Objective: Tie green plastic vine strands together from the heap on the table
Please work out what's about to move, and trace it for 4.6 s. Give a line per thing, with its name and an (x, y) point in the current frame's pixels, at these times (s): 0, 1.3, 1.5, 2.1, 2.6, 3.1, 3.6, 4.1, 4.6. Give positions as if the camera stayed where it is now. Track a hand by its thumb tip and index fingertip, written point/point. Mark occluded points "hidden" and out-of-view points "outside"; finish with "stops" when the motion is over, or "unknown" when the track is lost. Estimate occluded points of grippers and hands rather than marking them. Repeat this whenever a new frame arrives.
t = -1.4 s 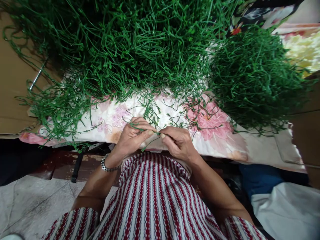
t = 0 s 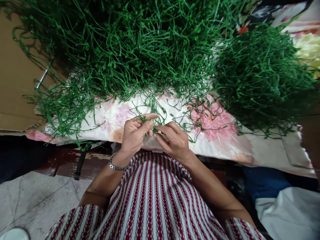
branched green plastic vine strands: (151, 120) (152, 120) (153, 121) (158, 124) (140, 113) (157, 126) (162, 125) (195, 128) (190, 106)
small bundle of green plastic stems: hidden hidden hidden hidden (220, 108) (193, 107) (175, 106) (216, 94) (209, 101)
left hand: (155, 121)/(157, 116) (157, 130)/(153, 135) (159, 134)/(157, 134) (156, 142)/(149, 146) (126, 114)/(125, 123) (164, 163)/(156, 165) (173, 164)/(167, 163) (186, 143)/(190, 124) (180, 102)/(187, 92)
right hand: (157, 133)/(155, 129) (162, 134)/(156, 124) (163, 134)/(159, 127) (167, 141)/(166, 148) (212, 109)/(207, 115) (164, 105)/(166, 111) (166, 108)/(170, 113) (206, 89)/(205, 96) (198, 99)/(197, 105)

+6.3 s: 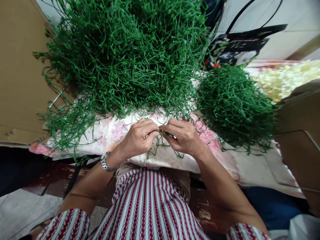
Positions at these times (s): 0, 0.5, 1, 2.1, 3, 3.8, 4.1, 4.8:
branched green plastic vine strands: (157, 141) (155, 143) (153, 147) (154, 142) (153, 148) (146, 143) (147, 145) (144, 152)
small bundle of green plastic stems: (167, 134) (169, 133) (167, 137) (165, 131) hidden (161, 131) (162, 134) (158, 146)
left hand: (157, 131)/(158, 135) (159, 133)/(158, 134) (159, 140)/(155, 145) (156, 129)/(161, 129) (145, 142)/(148, 148) (152, 127)/(151, 129) (152, 132)/(151, 134) (151, 145)/(145, 150)
right hand: (164, 131)/(159, 130) (163, 132)/(161, 133) (160, 138)/(160, 140) (156, 131)/(152, 125) (163, 141)/(164, 144) (150, 134)/(151, 129) (153, 133)/(153, 133) (157, 146)/(157, 150)

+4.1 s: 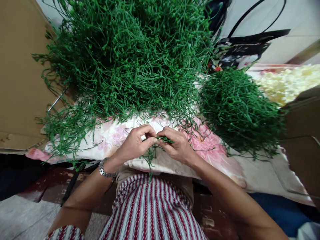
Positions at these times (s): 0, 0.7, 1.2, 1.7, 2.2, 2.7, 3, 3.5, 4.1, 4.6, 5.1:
branched green plastic vine strands: (151, 151) (147, 160) (147, 151) (150, 154) (142, 161) (144, 153) (144, 155) (149, 154) (147, 149) (151, 148) (152, 146)
small bundle of green plastic stems: (166, 140) (161, 153) (166, 131) (163, 143) (167, 156) (164, 139) (164, 141) (166, 143) (181, 132) (165, 137) (165, 140)
left hand: (156, 138)/(155, 140) (155, 152)/(148, 157) (154, 137)/(155, 136) (153, 141)/(154, 141) (150, 148)/(147, 153) (154, 136)/(154, 136) (155, 139)/(155, 139) (155, 136)/(151, 138) (153, 130)/(149, 130) (151, 135)/(152, 131) (151, 141)/(151, 143)
right hand: (157, 139)/(157, 139) (160, 153)/(160, 157) (158, 131)/(157, 133) (156, 143)/(158, 146) (174, 148)/(169, 151) (154, 142)/(155, 139) (153, 143)/(159, 148) (153, 143)/(156, 147) (167, 130)/(163, 133) (153, 141)/(154, 139) (155, 142)/(158, 144)

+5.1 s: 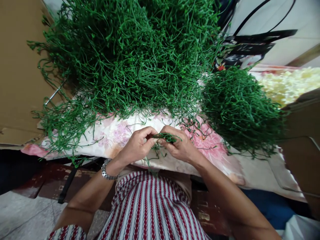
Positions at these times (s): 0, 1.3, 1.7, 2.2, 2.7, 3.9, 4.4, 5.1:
branched green plastic vine strands: (156, 144) (158, 151) (158, 156) (147, 169) (159, 149) (161, 150) (161, 155) (157, 145)
small bundle of green plastic stems: (170, 138) (172, 148) (171, 154) (177, 149) (173, 137) (172, 150) (177, 145) (167, 137)
left hand: (155, 139)/(156, 141) (157, 146)/(157, 150) (155, 150)/(152, 156) (156, 155)/(150, 161) (160, 136)/(164, 136) (159, 144)/(161, 148) (164, 151)/(164, 157) (162, 130)/(164, 130)
right hand: (159, 140)/(163, 142) (165, 148)/(168, 151) (172, 154)/(168, 156) (180, 147)/(177, 149) (164, 136)/(157, 131) (171, 148)/(170, 150) (169, 148)/(168, 154) (155, 140)/(155, 136)

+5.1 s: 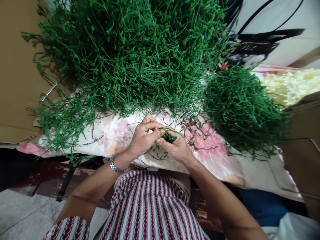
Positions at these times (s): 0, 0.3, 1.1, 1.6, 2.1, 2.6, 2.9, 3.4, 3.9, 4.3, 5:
branched green plastic vine strands: (158, 145) (155, 149) (152, 156) (147, 152) (152, 146) (155, 143) (159, 141) (157, 148) (160, 154) (156, 147) (171, 145)
small bundle of green plastic stems: (169, 137) (172, 142) (171, 151) (180, 149) (169, 139) (171, 141) (177, 138) (170, 151) (180, 150) (211, 137) hidden
left hand: (164, 130)/(166, 130) (159, 140)/(160, 137) (161, 151)/(151, 153) (161, 147)/(147, 150) (160, 136)/(152, 144) (162, 129)/(157, 136) (165, 129)/(160, 136) (165, 147)/(159, 152) (169, 150)/(162, 152) (163, 139)/(156, 144) (171, 140)/(167, 145)
right hand: (156, 140)/(156, 135) (158, 143)/(159, 140) (160, 151)/(165, 156) (167, 154)/(172, 158) (159, 138)/(159, 134) (163, 138)/(164, 143) (166, 137)/(166, 141) (169, 148)/(163, 149) (169, 151)/(169, 154) (199, 131)/(194, 133) (191, 139)/(188, 127)

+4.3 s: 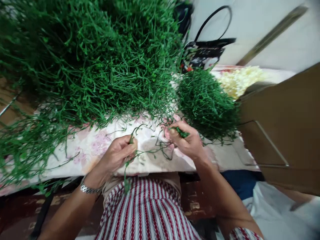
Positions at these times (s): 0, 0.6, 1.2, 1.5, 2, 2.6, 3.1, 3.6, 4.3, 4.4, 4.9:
branched green plastic vine strands: (134, 152) (149, 146) (141, 155) (130, 152) hidden hidden hidden hidden hidden hidden hidden
left hand: (139, 143)/(134, 149) (148, 142)/(146, 147) (142, 142)/(139, 146) (134, 138)/(130, 144) unknown
right hand: (171, 129)/(169, 132) (165, 137)/(161, 127) (143, 150)/(146, 157) (147, 147)/(145, 152) (195, 131)/(190, 123) (226, 116)/(229, 100) (178, 139)/(173, 134) (200, 137)/(196, 132) (204, 142)/(200, 135) (199, 140)/(195, 133) (185, 129)/(182, 124)

